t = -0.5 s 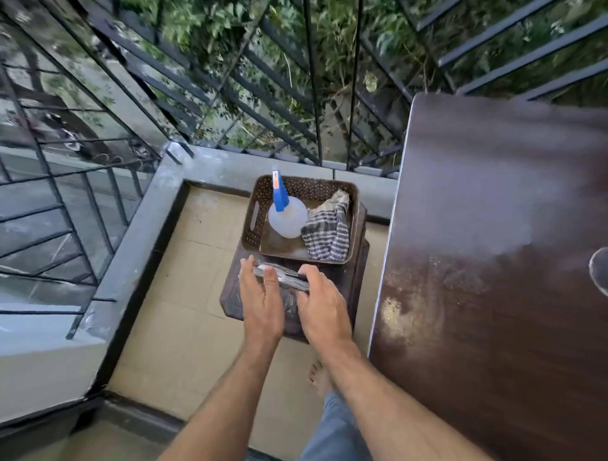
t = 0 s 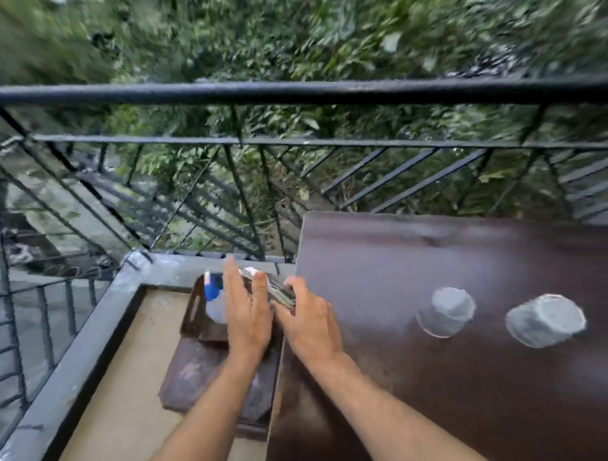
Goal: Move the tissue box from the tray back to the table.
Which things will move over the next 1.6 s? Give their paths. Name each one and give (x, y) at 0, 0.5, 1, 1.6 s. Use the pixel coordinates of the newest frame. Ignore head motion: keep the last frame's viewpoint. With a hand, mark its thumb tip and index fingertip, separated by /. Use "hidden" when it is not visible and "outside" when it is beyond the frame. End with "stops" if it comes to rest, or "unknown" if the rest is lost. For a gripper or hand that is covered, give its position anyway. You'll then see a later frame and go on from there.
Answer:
thin metal tissue holder with napkins: (270, 287) (444, 251) (521, 296) (505, 315)
left hand: (257, 269)/(231, 256) (447, 232)/(407, 207) (492, 289)/(451, 264) (486, 330)/(439, 283)
right hand: (271, 301)/(281, 281) (441, 260)/(449, 253) (519, 314)/(532, 315) (494, 331)/(514, 332)

